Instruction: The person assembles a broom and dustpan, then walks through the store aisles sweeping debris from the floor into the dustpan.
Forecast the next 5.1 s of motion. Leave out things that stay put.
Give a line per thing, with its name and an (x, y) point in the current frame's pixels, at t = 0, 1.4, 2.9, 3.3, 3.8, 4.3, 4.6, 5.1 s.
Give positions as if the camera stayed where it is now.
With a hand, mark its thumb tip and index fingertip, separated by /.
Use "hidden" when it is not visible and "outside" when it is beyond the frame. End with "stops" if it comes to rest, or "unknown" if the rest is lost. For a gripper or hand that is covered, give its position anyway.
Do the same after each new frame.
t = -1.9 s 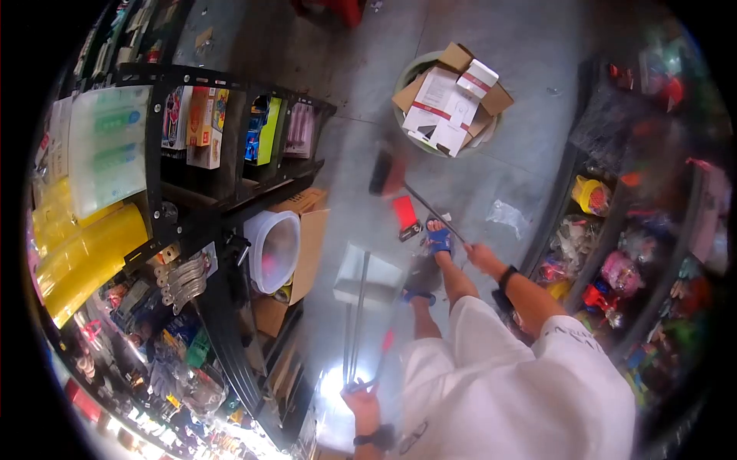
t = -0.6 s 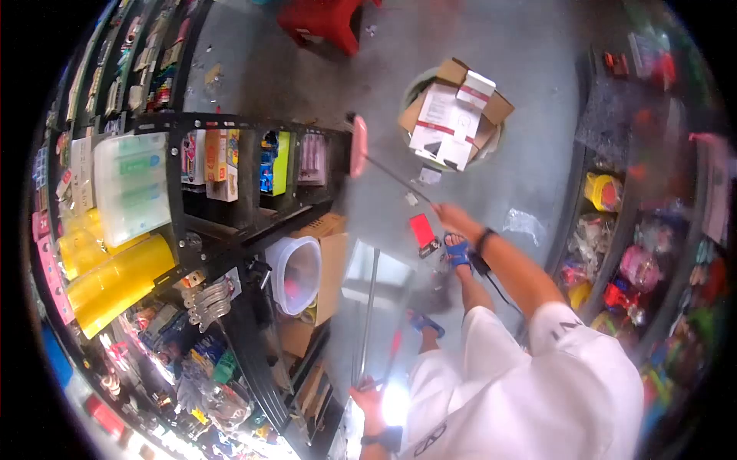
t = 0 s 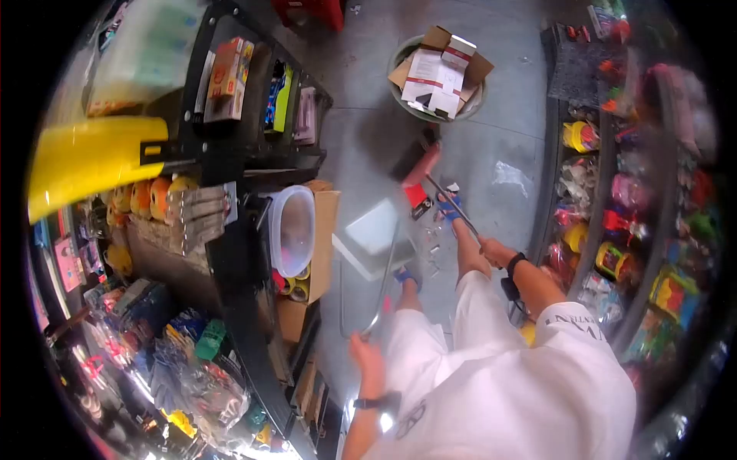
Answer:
pink broom with metal handle: (430, 177) (444, 136) (533, 164) (550, 210) (564, 217) (531, 276) (536, 293) (521, 354)
gray long-handled dustpan: (373, 244) (416, 250) (448, 257) (469, 250) (488, 234) (477, 263) (449, 285) (446, 311)
clear plastic wrapper: (511, 177) (511, 177) (511, 177) (513, 199) (513, 233) (521, 258) (527, 276) (495, 301)
left hand: (372, 338)/(360, 332) (381, 331)/(386, 330) (406, 334)/(411, 331) (425, 321)/(430, 319) (438, 295)/(443, 298) (406, 308)/(409, 310) (387, 315)/(391, 322) (397, 332)/(393, 333)
right hand: (479, 237)/(481, 252) (474, 192)/(473, 195) (553, 229)/(544, 243) (544, 268)/(532, 278) (551, 269)/(541, 277) (511, 325)/(500, 331) (507, 328)/(498, 330) (485, 394)/(478, 395)

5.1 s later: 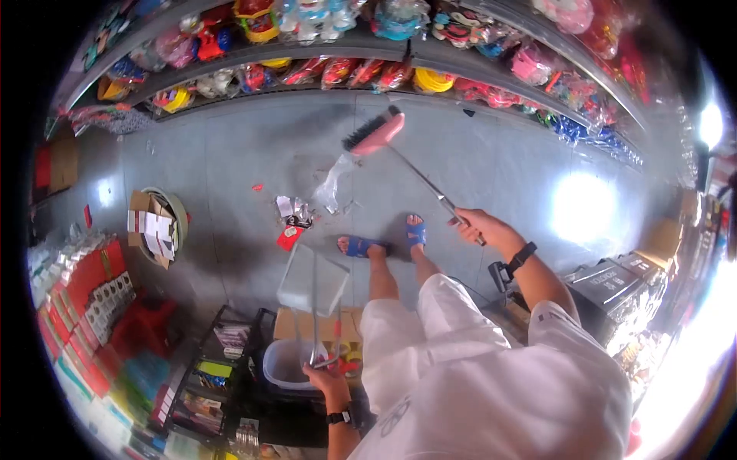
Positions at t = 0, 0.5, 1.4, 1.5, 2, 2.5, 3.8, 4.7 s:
pink broom with metal handle: (395, 151) (457, 140) (402, 134) (389, 140) (410, 155) (395, 141) (414, 175) (401, 163)
gray long-handled dustpan: (313, 284) (338, 244) (324, 267) (318, 271) (300, 276) (308, 267) (315, 264) (317, 267)
left hand: (304, 363)/(314, 358) (327, 350)/(331, 339) (332, 352)/(336, 344) (328, 357)/(331, 349) (318, 357)/(322, 348) (320, 351)/(327, 343) (326, 344)/(334, 337) (337, 343)/(344, 336)
right hand: (458, 210)/(456, 224) (444, 193)/(445, 194) (411, 217)/(414, 214) (399, 224)/(403, 221) (450, 227)/(454, 225) (397, 217)/(402, 213) (471, 247)/(478, 241) (452, 238)/(455, 223)

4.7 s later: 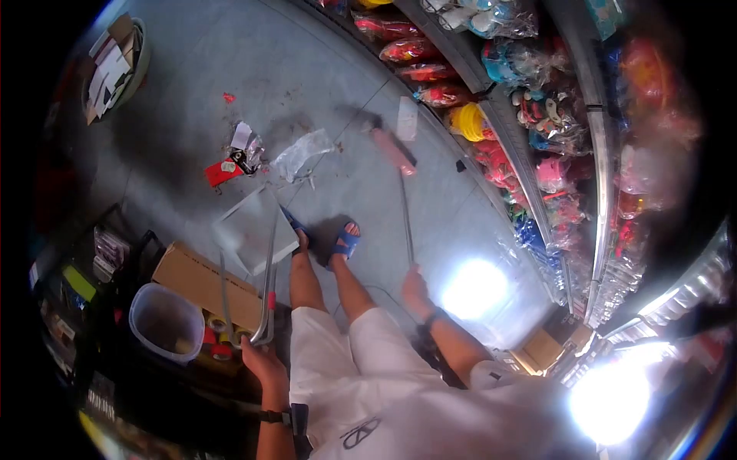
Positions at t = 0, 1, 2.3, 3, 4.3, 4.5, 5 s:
pink broom with metal handle: (402, 178) (439, 203) (488, 259) (469, 314) (498, 366) (497, 366) (506, 365)
gray long-handled dustpan: (257, 233) (252, 226) (327, 200) (363, 210) (496, 268) (493, 264) (491, 259)
left hand: (243, 339)/(252, 332) (242, 345)/(250, 335) (346, 333)/(335, 315) (442, 317)/(430, 288) (538, 301)/(532, 300) (533, 295)/(528, 295) (533, 287)/(530, 282)
right hand: (408, 278)/(417, 266) (443, 308)/(448, 298) (449, 323)/(452, 320) (430, 364)/(426, 363) (491, 388)/(489, 389) (492, 390)/(491, 391) (502, 388)/(500, 390)

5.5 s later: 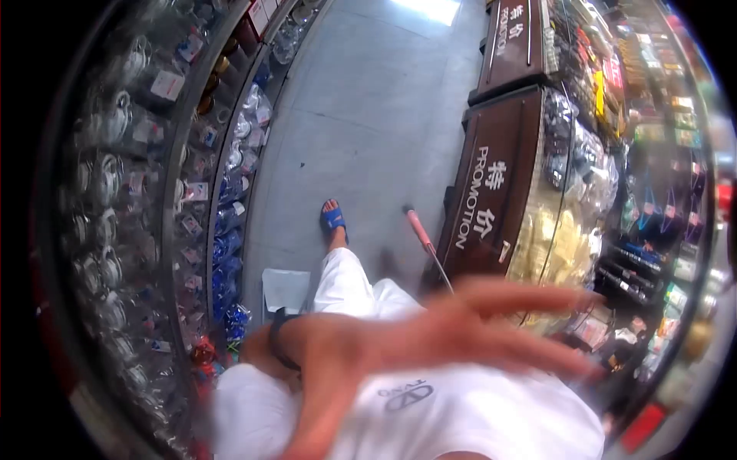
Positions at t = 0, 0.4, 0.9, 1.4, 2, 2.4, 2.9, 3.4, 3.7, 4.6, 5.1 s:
pink broom with metal handle: (432, 250) (444, 150) (448, 46) outside (458, 3) outside (464, 21) (459, 1) (435, 46) (457, 112) (413, 157)
right hand: (459, 310)/(459, 314) (471, 221)/(472, 229) (459, 84)/(461, 93) (426, 4)/(424, 12) (455, 10)/(447, 14) outside (442, 3)/outside outside (397, 35)/(391, 37) (419, 97)/(417, 97) (390, 73)/(385, 67)

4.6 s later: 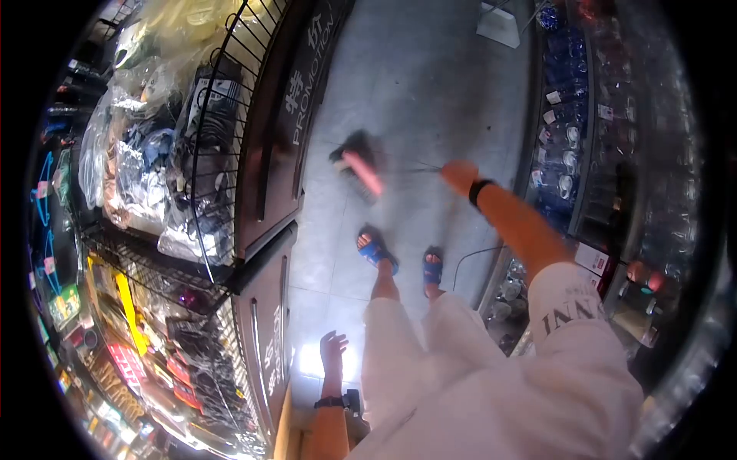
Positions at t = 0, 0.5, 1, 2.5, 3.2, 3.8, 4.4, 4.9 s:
pink broom with metal handle: (379, 171) (454, 96) (517, 173) (491, 43) (499, 6) outside (415, 43) outside
left hand: (336, 339)/(334, 333) (309, 317)/(311, 314) (393, 152)/(388, 154) (378, 31)/(374, 37) (385, 9)/(379, 15) (498, 30)/(495, 33) (465, 179)/(463, 182) (479, 128)/(474, 131)
right hand: (453, 177)/(452, 177) (506, 197)/(508, 206) (488, 191)/(488, 192) (451, 60)/(451, 58) (469, 2)/(468, 1) (543, 21)/(548, 32) (470, 31)/(473, 35) outside

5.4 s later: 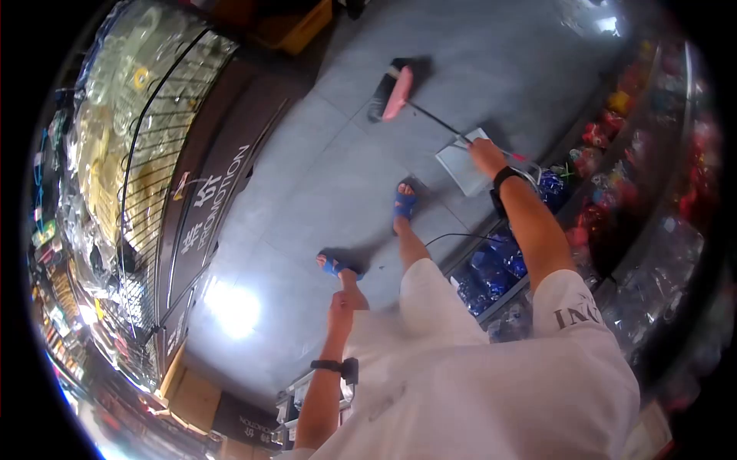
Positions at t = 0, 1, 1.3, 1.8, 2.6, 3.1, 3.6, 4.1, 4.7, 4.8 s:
pink broom with metal handle: (412, 105) (445, 81) (396, 96) (371, 63) (451, 1) outside outside (478, 28) (512, 76) (500, 125)
left hand: (349, 299)/(347, 294) (341, 268)/(341, 263) (307, 257)/(309, 254) (244, 243)/(247, 241) (399, 97)/(396, 95) (379, 77)/(376, 82) (370, 38)/(367, 40) (328, 15)/(327, 17) outside/(435, 3) (469, 15)/(468, 18)
right hand: (466, 146)/(473, 149) (511, 96)/(511, 98) (470, 128)/(471, 128) (435, 94)/(436, 96) (494, 25)/(490, 25) (505, 16)/(501, 15) (540, 35)/(539, 39) (531, 63)/(532, 65) (505, 163)/(505, 165) (477, 216)/(474, 221)

